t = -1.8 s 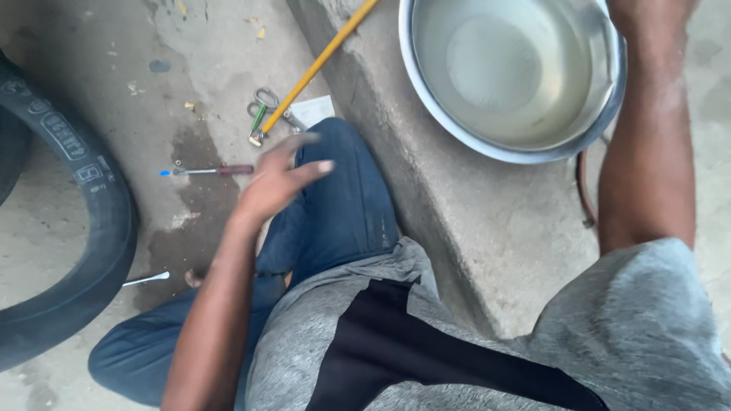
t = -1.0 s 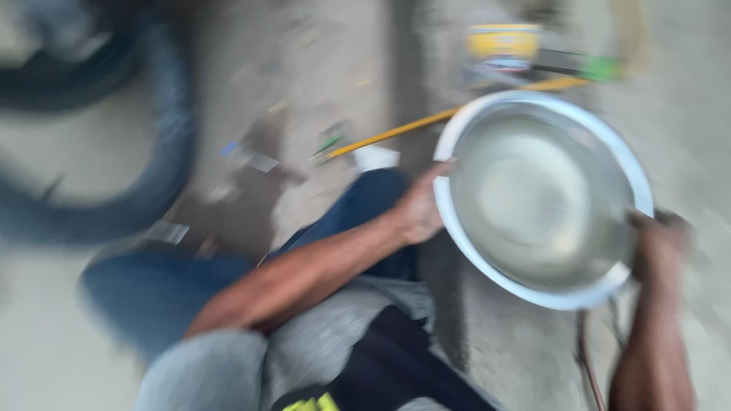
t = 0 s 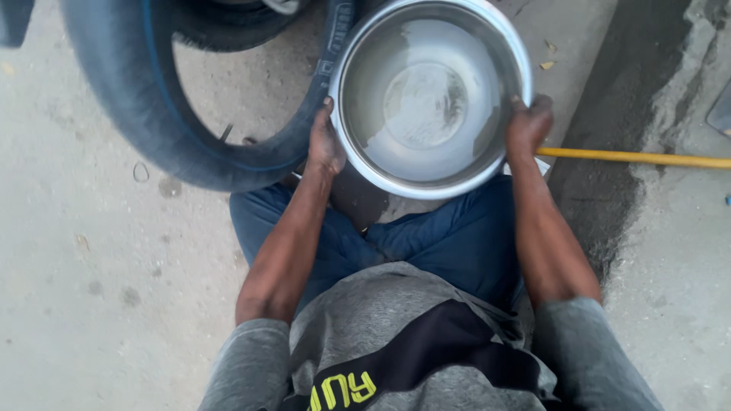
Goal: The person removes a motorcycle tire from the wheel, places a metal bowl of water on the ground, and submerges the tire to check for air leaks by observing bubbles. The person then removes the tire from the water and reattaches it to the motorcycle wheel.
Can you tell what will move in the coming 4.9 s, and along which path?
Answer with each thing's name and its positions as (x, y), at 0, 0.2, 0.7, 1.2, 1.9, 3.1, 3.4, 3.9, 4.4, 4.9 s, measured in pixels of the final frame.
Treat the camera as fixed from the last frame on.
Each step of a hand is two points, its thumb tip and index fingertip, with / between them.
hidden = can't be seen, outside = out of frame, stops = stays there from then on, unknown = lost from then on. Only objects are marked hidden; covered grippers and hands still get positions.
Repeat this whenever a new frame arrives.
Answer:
round steel bowl: (429, 98) (428, 84) (428, 78) (427, 79) (414, 73) (397, 62) stops
black inner tube with blue stripe: (203, 162) (203, 162) (203, 162) (135, 129) (232, 143) (338, 143) (373, 89) (382, 92) (387, 88) (386, 80)
left hand: (328, 97)/(350, 93) (331, 78)/(354, 76) (337, 91)/(353, 91) (229, 130)/(218, 122) (351, 164)/(336, 140) (334, 163)/(328, 114) (368, 107)/(366, 61) (374, 120)/(375, 72) (364, 90)/(354, 57) (367, 81)/(360, 70)
right hand: (516, 94)/(528, 96) (505, 78)/(519, 81) (500, 73)/(505, 78) (457, 129)/(456, 128) (388, 138)/(378, 135) (484, 29)/(482, 28) outside (428, 92)/(443, 51) (412, 108)/(433, 73) (408, 100)/(432, 71)

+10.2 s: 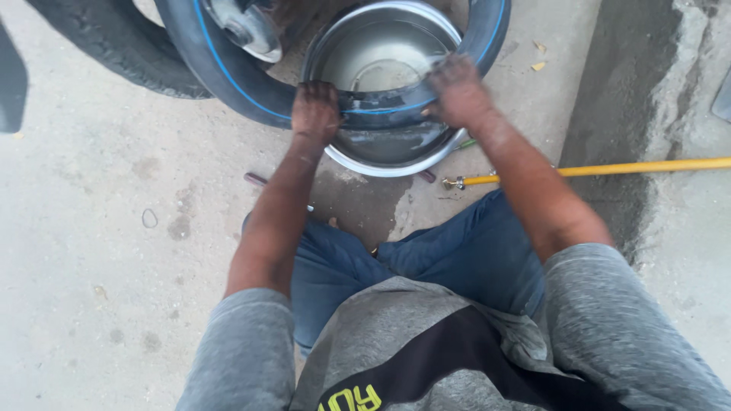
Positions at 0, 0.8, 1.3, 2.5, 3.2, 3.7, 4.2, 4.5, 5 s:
black inner tube with blue stripe: (360, 111) (301, 121) (307, 128) (310, 128) (311, 127) (308, 125) (292, 133) (265, 161) (291, 168)
left hand: (337, 105)/(326, 80) (360, 128)/(376, 117) (362, 128)/(374, 119) (363, 130)/(373, 121) (364, 126)/(375, 120) (366, 130)/(375, 121) (353, 134)/(371, 126) (339, 158)/(352, 146) (375, 143)/(387, 129)
right hand: (422, 111)/(425, 67) (418, 109)/(424, 72) (410, 107)/(416, 78) (413, 108)/(420, 78) (412, 108)/(419, 76) (415, 107)/(418, 72) (406, 113)/(412, 67) (379, 138)/(383, 92) (410, 83)/(400, 56)

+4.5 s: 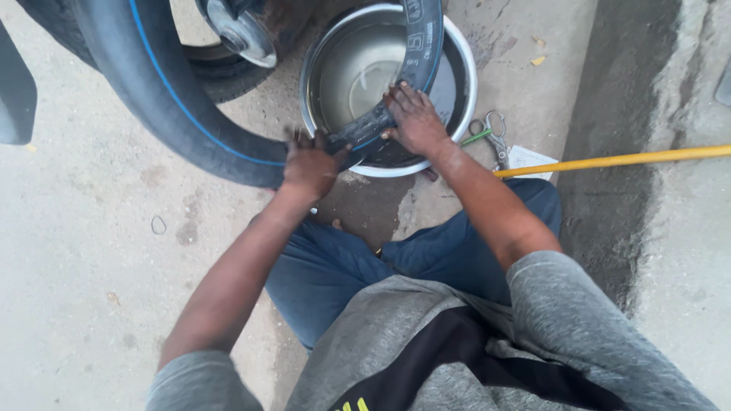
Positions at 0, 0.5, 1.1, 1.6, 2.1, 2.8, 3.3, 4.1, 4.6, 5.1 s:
black inner tube with blue stripe: (268, 163) (294, 170) (294, 181) (296, 182) (295, 181) (295, 182) (297, 180) (271, 213) (285, 211) (271, 221)
left hand: (341, 159)/(354, 146) (377, 142)/(389, 128) (383, 147)/(384, 137) (384, 143)/(384, 135) (384, 144)/(385, 132) (384, 145)/(384, 136) (385, 145)/(385, 135) (354, 190)/(372, 166) (383, 150)/(388, 113) (388, 155)/(389, 121)
right hand: (381, 137)/(383, 91) (410, 81)/(399, 54) (407, 96)/(402, 68) (407, 95)/(402, 66) (409, 95)/(404, 64) (410, 93)/(404, 62) (412, 94)/(400, 51) (397, 149)/(388, 113) (412, 79)/(409, 57) (361, 46)/(350, 36)

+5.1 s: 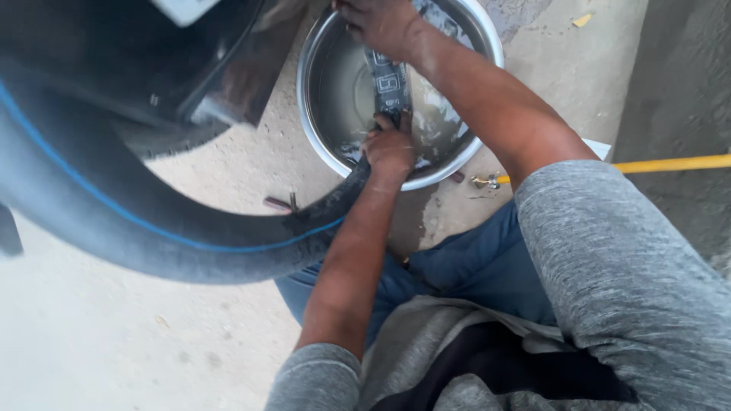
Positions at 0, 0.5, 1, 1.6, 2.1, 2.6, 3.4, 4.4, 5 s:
black inner tube with blue stripe: (291, 242) (281, 249) (283, 247) (285, 247) (285, 245) (291, 238) (311, 229) (282, 236) (280, 236)
left hand: (406, 151)/(404, 112) (405, 140)/(403, 109) (405, 137)/(404, 110) (405, 134)/(406, 110) (407, 141)/(405, 109) (406, 136)/(406, 107) (154, 164)/outside (101, 103)/outside outside
right hand: (361, 35)/(347, 25) (378, 51)/(358, 31) (386, 56)/(354, 28) (391, 61)/(354, 28) (389, 57)/(353, 28) (382, 48)/(355, 27) (349, 34)/outside (350, 58)/(388, 13) (326, 57)/(358, 16)

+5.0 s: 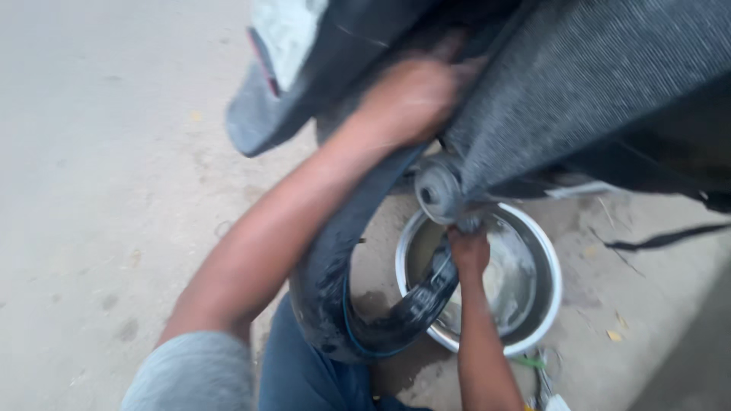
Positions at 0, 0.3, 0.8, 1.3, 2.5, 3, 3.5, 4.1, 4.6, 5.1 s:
black inner tube with blue stripe: (326, 303) (361, 334) (374, 309) (361, 309) (381, 298) stops
left hand: (445, 92)/(474, 62) (517, 42)/(520, 37) (450, 103)/(460, 91) (417, 376)/(447, 350) (462, 320)/(467, 310) (464, 313)/(464, 304) (462, 317)/(462, 307) stops
right hand: (447, 224)/(482, 222) (429, 260)/(456, 266) (489, 285)/(533, 286) (489, 284)/(535, 298) (498, 305)/(520, 300) (493, 300)/(523, 301) (498, 300)/(523, 302) stops

